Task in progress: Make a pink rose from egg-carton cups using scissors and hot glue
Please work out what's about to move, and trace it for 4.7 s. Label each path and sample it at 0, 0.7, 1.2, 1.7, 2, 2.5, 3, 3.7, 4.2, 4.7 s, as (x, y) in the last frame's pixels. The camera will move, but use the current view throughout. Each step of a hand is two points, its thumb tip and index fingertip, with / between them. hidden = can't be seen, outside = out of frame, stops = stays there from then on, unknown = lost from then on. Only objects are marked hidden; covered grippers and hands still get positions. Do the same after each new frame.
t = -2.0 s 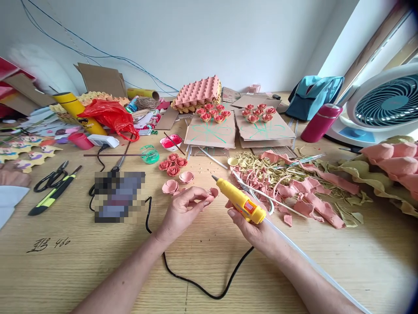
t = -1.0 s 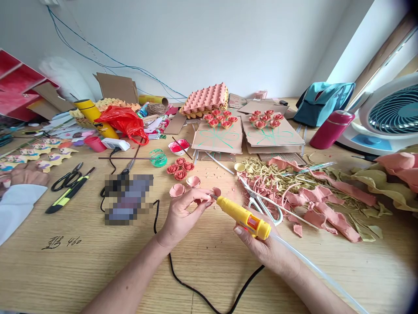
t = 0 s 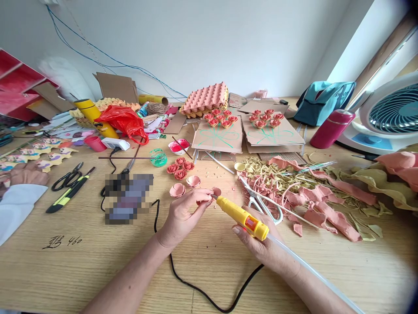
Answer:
yellow hot glue gun: (243, 219) (243, 219) (243, 216) (243, 216) (243, 216) (243, 215) (242, 217) (247, 212) (254, 202) (255, 202)
pink egg-carton rose in progress: (209, 196) (210, 196) (210, 195) (209, 195) (210, 196) (210, 196) (210, 196) (210, 194) (215, 204) (217, 210)
long translucent glue stick: (318, 274) (319, 275) (323, 274) (323, 272) (323, 272) (322, 272) (322, 273) (330, 268) (340, 268) (337, 262)
left hand: (209, 200)/(213, 201) (209, 201)/(213, 201) (209, 200)/(213, 201) (209, 201)/(212, 202) (209, 200)/(211, 201) (208, 201)/(211, 201) (209, 201)/(212, 201) (209, 201)/(212, 200) (215, 208)/(217, 208) (217, 215)/(223, 211)
right hand: (235, 224)/(246, 233) (233, 225)/(246, 232) (234, 223)/(241, 232) (234, 222)/(240, 230) (235, 223)/(241, 232) (234, 222)/(242, 232) (233, 223)/(239, 231) (237, 219)/(242, 228) (244, 209)/(241, 217) (245, 206)/(240, 211)

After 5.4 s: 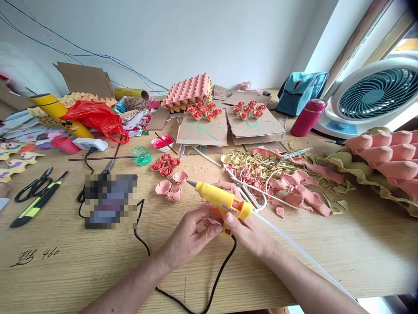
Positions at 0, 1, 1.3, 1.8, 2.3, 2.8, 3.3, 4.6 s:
yellow hot glue gun: (223, 201) (198, 197) (199, 198) (201, 198) (201, 198) (201, 196) (209, 198) (235, 185)
long translucent glue stick: (305, 253) (274, 203) (281, 203) (288, 203) (293, 207) (293, 208) (290, 235) (311, 223)
left hand: (226, 225)/(231, 218) (206, 210)/(204, 201) (208, 211)/(206, 202) (210, 216)/(207, 208) (210, 218)/(205, 207) (212, 216)/(208, 209) (217, 220)/(219, 212) (204, 204)/(209, 201)
right hand: (226, 213)/(207, 202) (242, 198)/(243, 201) (242, 196)/(244, 202) (240, 197)/(242, 204) (238, 199)/(240, 201) (238, 199)/(241, 204) (224, 215)/(213, 204) (242, 195)/(220, 199)

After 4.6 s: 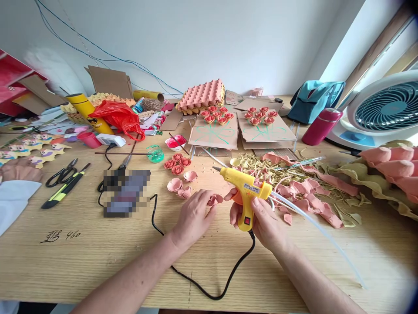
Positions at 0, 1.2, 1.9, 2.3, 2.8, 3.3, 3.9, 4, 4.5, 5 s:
yellow hot glue gun: (246, 187) (233, 202) stops
pink egg-carton rose in progress: (214, 201) (198, 189) stops
long translucent glue stick: (321, 229) (306, 242) (302, 244) (302, 244) (302, 245) (303, 246) stops
left hand: (213, 203)/(218, 201) (199, 193)/(199, 192) stops
right hand: (252, 197)/(230, 199) (235, 217)/(224, 216) (235, 218)/(224, 218) (236, 219)/(225, 220) (236, 220)/(226, 221) (236, 220)/(225, 220) (236, 220)/(227, 221) stops

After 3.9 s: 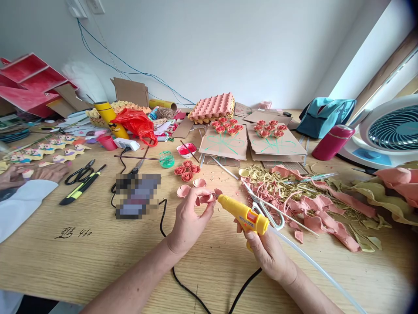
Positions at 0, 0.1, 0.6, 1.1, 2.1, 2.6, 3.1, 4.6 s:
long translucent glue stick: (320, 267) (320, 267) (321, 269) (321, 269) (323, 272) (331, 278) (334, 276) (322, 276)

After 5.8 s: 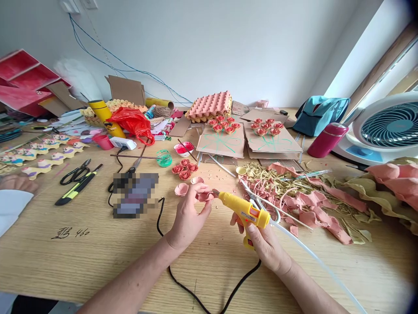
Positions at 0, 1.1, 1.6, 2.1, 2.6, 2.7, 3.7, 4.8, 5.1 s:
yellow hot glue gun: (245, 211) (230, 209) (222, 198) (223, 202) (223, 195) (225, 196) (256, 192) (238, 207) (235, 209)
pink egg-carton rose in progress: (206, 195) hidden hidden hidden hidden hidden (219, 213) (203, 195) (202, 196)
long translucent glue stick: (321, 263) (313, 263) (309, 220) (323, 210) (299, 224) (299, 226) (359, 254) (331, 243) (320, 250)
left hand: (208, 198)/(208, 189) (240, 233)/(240, 229) (231, 219)/(225, 217) (234, 224)/(229, 223) (234, 224)/(236, 219) (234, 225)/(237, 221) (221, 216)/(222, 211) (209, 197)/(211, 192) (208, 197)/(209, 194)

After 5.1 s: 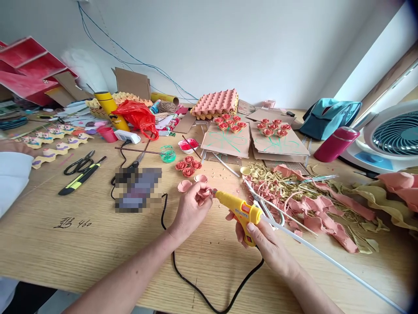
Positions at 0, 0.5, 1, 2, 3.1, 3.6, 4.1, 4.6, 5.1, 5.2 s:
long translucent glue stick: (330, 258) (305, 267) (292, 270) (290, 273) (292, 274) (292, 273) (293, 274) (298, 272) (304, 269) (305, 269)
right hand: (246, 223)/(230, 221) (242, 228)/(232, 228) (243, 230)/(236, 230) (245, 234)/(240, 232) (245, 233)/(242, 233) (245, 233)/(242, 232) (244, 233)/(241, 233) (245, 231)/(245, 233) (247, 229)/(245, 233) (246, 228)/(243, 232)

